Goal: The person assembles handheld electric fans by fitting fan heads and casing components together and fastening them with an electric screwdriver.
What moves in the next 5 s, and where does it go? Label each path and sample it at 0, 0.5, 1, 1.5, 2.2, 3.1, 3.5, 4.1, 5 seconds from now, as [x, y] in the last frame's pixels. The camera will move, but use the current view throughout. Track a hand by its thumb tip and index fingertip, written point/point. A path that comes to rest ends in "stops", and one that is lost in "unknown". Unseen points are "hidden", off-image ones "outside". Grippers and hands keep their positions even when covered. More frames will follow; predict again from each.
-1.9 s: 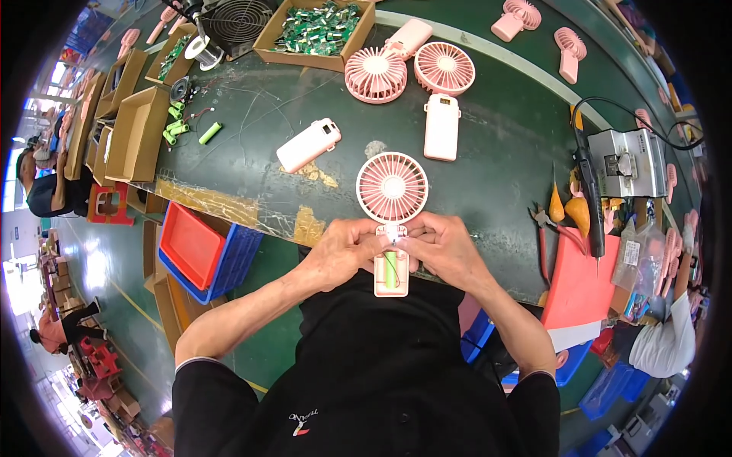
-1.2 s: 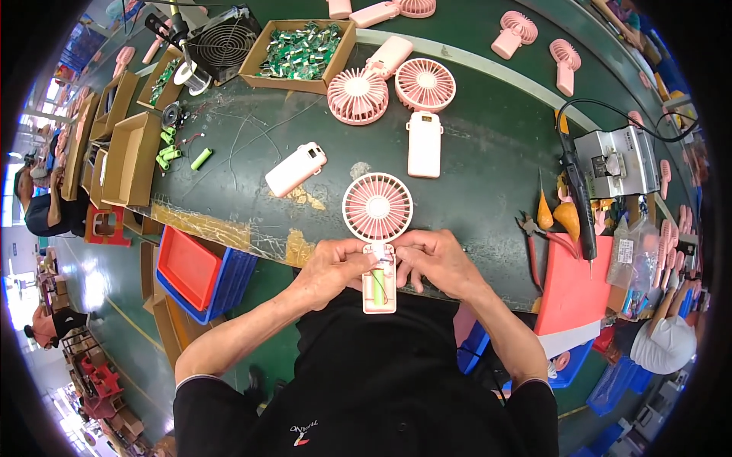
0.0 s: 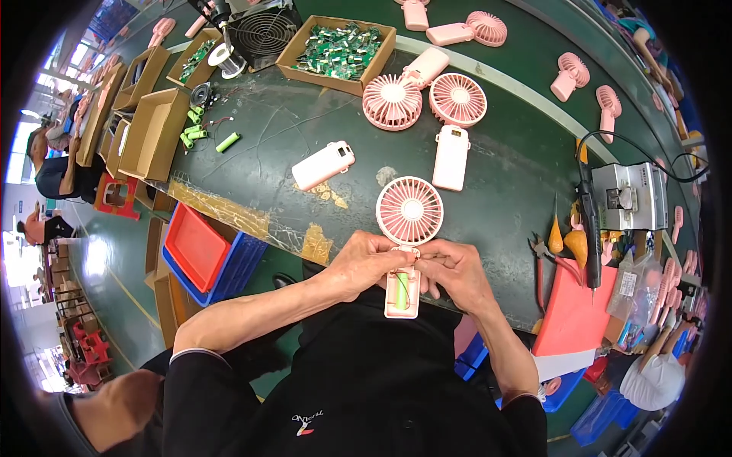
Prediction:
pink handheld fan: [407, 241] [304, 232] [295, 239] [348, 230] [381, 225] [383, 222] [387, 224] [390, 223] [372, 213]
pink fan handle cover: [323, 165] [326, 168] [333, 192] [456, 237] [479, 263] [469, 268] [465, 265] [418, 253] [388, 236]
left hand: [413, 256]/[417, 261] [315, 249]/[328, 244] [304, 252]/[319, 247] [353, 244]/[369, 242] [391, 235]/[403, 239] [377, 222]/[402, 230] [385, 232]/[407, 234] [374, 218]/[410, 227] [377, 224]/[388, 220]
right hand: [420, 264]/[415, 261] [353, 197]/[334, 171] [353, 199]/[326, 178] [452, 245]/[465, 204] [481, 280]/[493, 249] [466, 289]/[469, 272] [463, 286]/[466, 269] [416, 267]/[433, 244] [399, 268]/[409, 254]

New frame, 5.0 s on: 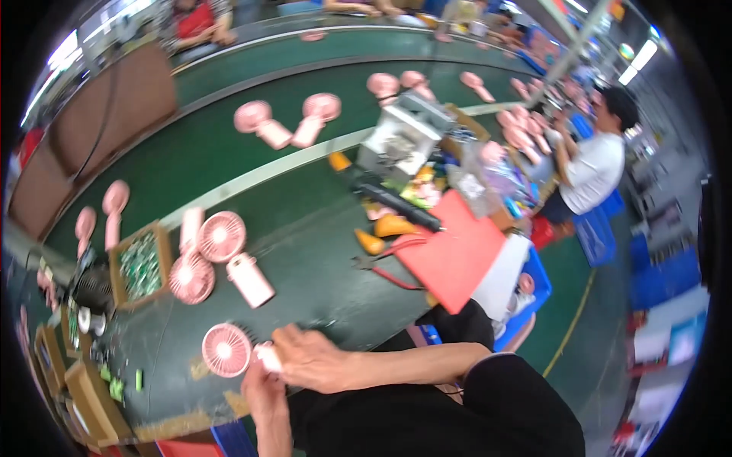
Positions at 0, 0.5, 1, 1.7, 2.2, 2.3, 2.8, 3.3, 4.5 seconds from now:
pink handheld fan: [245, 355] [239, 354] [237, 356] [241, 351] [242, 349] [243, 349] [243, 351] [231, 355] [267, 361]
pink fan handle cover: [269, 359] [264, 358] [264, 361] [266, 357] [267, 355] [267, 355] [268, 358] [266, 363] [303, 369]
left hand: [256, 358]/[262, 347] [240, 355]/[251, 348] [241, 358]/[253, 351] [245, 351]/[257, 343] [245, 351]/[258, 343] [247, 350]/[260, 342] [243, 352]/[254, 345] [243, 358]/[249, 346] [271, 367]/[283, 352]
right hand: [293, 372]/[290, 357] [286, 372]/[280, 357] [280, 375]/[276, 357] [282, 372]/[281, 356] [284, 372]/[284, 354] [285, 371]/[285, 353] [287, 375]/[286, 355] [289, 382]/[285, 358] [313, 389]/[312, 362]

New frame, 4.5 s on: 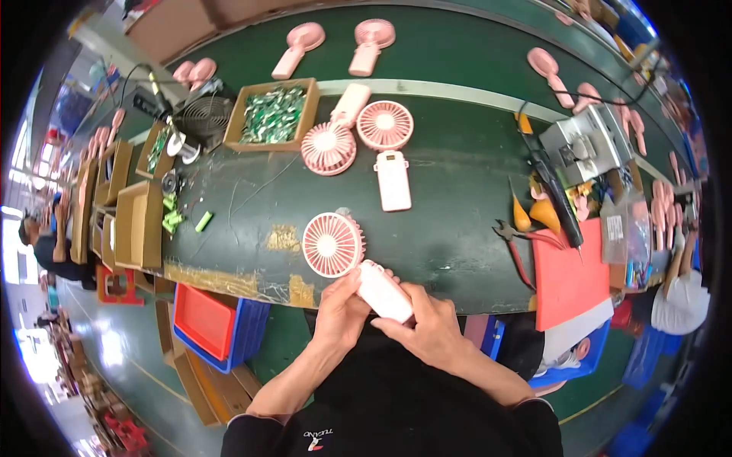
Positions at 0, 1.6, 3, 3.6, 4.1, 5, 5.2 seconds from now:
pink handheld fan: [353, 266] [350, 253] [353, 245] [387, 259] [418, 252] [454, 216] [439, 223]
pink fan handle cover: [384, 292] [380, 277] [379, 277] [401, 292] [423, 287] [450, 250] [436, 258]
right hand: [381, 317]/[398, 291] [383, 290]/[400, 279] [386, 288]/[387, 292] [391, 323]/[384, 311] [413, 321]/[402, 303] [428, 269]/[421, 264] [416, 281]/[408, 275]

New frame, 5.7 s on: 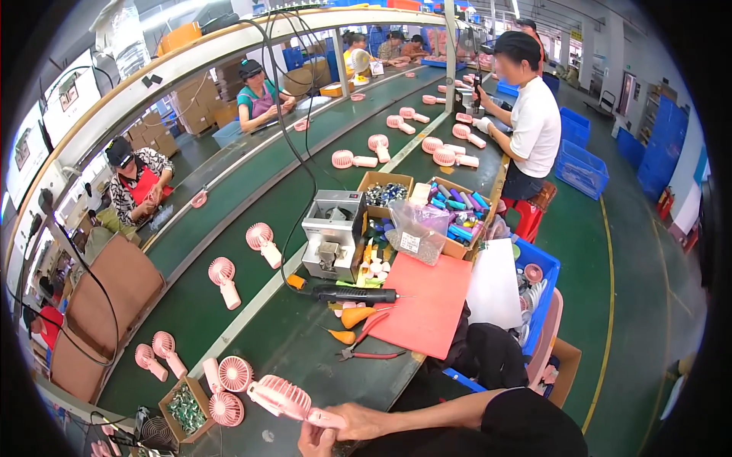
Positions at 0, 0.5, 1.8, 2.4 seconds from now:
pink handheld fan: [297, 406] [289, 367] [295, 325] [290, 333]
pink fan handle cover: [327, 419] [310, 382] [312, 341] [307, 349]
black electric screwdriver: [355, 294] [355, 294] [304, 234] [292, 229]
left hand: [330, 427]/[321, 412] [321, 374]/[311, 365] [323, 336]/[310, 328] [314, 341]/[301, 335]
right hand: [331, 434]/[316, 416] [341, 372]/[335, 347] [311, 187]/[273, 203] [289, 215]/[267, 219]

